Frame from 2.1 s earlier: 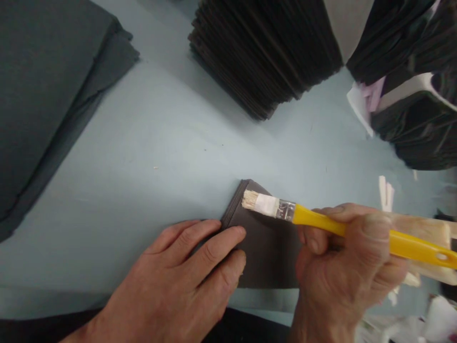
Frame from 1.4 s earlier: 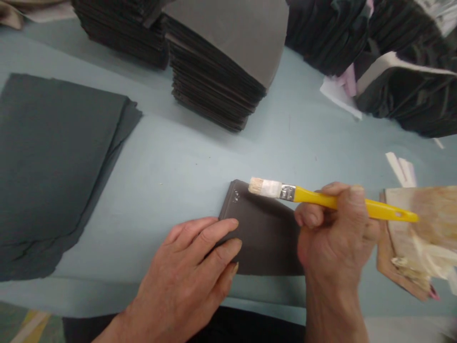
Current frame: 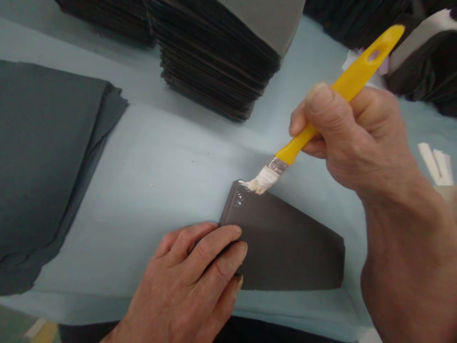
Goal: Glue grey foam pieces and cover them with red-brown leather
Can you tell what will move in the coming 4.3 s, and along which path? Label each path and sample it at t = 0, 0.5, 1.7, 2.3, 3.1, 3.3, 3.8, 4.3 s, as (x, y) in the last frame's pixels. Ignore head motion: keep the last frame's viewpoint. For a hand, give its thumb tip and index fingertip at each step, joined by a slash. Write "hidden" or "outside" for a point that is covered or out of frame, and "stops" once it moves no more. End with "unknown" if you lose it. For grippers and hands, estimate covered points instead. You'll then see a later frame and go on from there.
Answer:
yellow-handled glue brush: (314, 124) (350, 122) (433, 161) outside (444, 253) outside outside outside
left hand: (231, 262)/(244, 251) (230, 261)/(246, 246) (237, 245)/(254, 222) (238, 246)/(252, 221) (238, 245)/(253, 223) (241, 247)/(256, 223) (236, 244)/(254, 221) (235, 242)/(252, 218)

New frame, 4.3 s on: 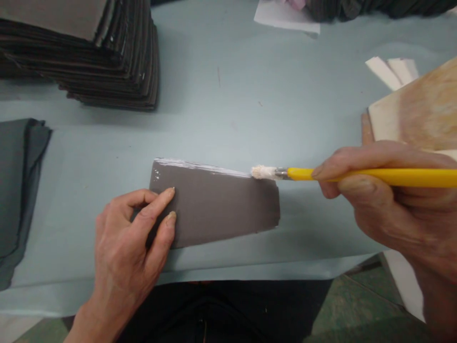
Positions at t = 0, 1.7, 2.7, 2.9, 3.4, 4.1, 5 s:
yellow-handled glue brush: (353, 175) (263, 151) (238, 312) (235, 334) (159, 339) outside outside
left hand: (164, 216)/(172, 191) (165, 217)/(170, 199) (140, 223)/(162, 215) (139, 227)/(162, 220) (143, 229)/(163, 226) (143, 227)/(167, 223) (142, 227)/(166, 224)
right hand: (282, 191)/(275, 170) (228, 160)/(218, 161) unknown

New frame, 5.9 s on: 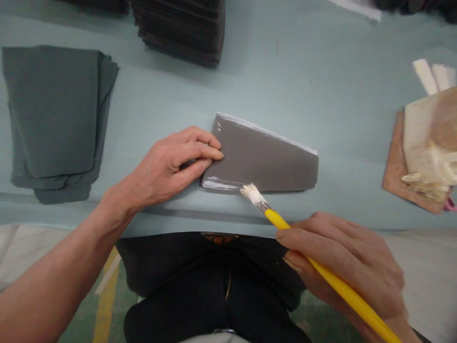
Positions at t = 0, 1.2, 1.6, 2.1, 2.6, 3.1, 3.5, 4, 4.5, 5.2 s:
yellow-handled glue brush: (311, 259) (329, 267) (314, 261) (311, 260) (321, 254) (333, 248) (365, 261) (370, 251) (338, 260) (265, 269)
left hand: (209, 161)/(225, 163) (211, 162)/(227, 163) (212, 162)/(228, 163) (210, 161)/(226, 162) (207, 165)/(226, 158) (208, 164)/(228, 156) (209, 163)/(225, 156) (207, 158)/(218, 157) (207, 159)/(221, 159) (210, 163)/(226, 165)
right hand: (290, 243)/(280, 237) (312, 253)/(302, 255) (299, 244)/(291, 241) (308, 244)/(292, 246) (319, 246)/(300, 243) (332, 236)/(312, 239) (349, 240)/(345, 242) (351, 237)/(349, 237) (320, 241)/(313, 242) (249, 248)/(241, 248)

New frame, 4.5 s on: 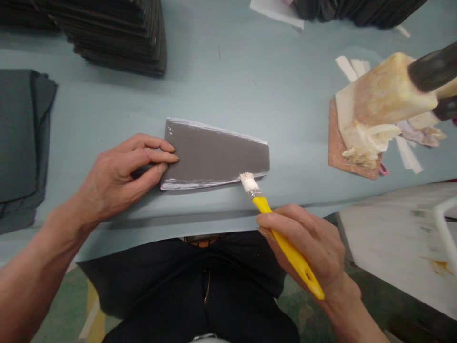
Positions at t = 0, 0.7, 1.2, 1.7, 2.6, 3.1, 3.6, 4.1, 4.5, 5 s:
yellow-handled glue brush: (278, 233) (209, 255) (172, 272) (186, 255) (175, 274) (219, 270) (188, 260) (196, 282) (267, 271) (240, 257)
right hand: (266, 221)/(259, 222) (197, 239)/(189, 242) (158, 253)/(152, 255) (170, 240)/(166, 241) (161, 253)/(156, 254) (209, 249)/(194, 254) (174, 243)/(163, 246) (180, 287)/(176, 277) (251, 264)/(242, 257) (223, 250)/(219, 251)

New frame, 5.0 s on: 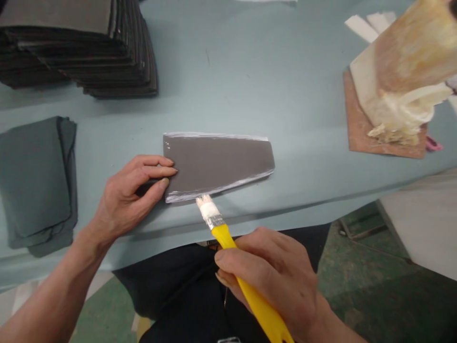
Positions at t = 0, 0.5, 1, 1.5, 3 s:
yellow-handled glue brush: (239, 272) (246, 267) (270, 229) (253, 226) (244, 226)
right hand: (221, 264)/(217, 265) (231, 252)/(224, 253) (267, 219)/(260, 227) (261, 216)/(255, 226) (246, 214)/(244, 224)

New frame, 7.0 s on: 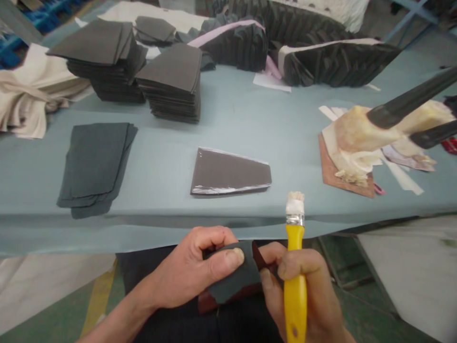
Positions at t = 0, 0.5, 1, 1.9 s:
yellow-handled glue brush: (295, 272) (303, 255) (326, 247) (365, 234)
red-brown leather piece with dark grey-green back: (233, 272) (258, 270) (283, 249) (306, 212)
left hand: (250, 254)/(227, 274) (263, 254)/(261, 243) (262, 241)/(276, 229) (257, 251)/(260, 248)
right hand: (269, 269)/(283, 278) (258, 257)/(283, 255) unknown

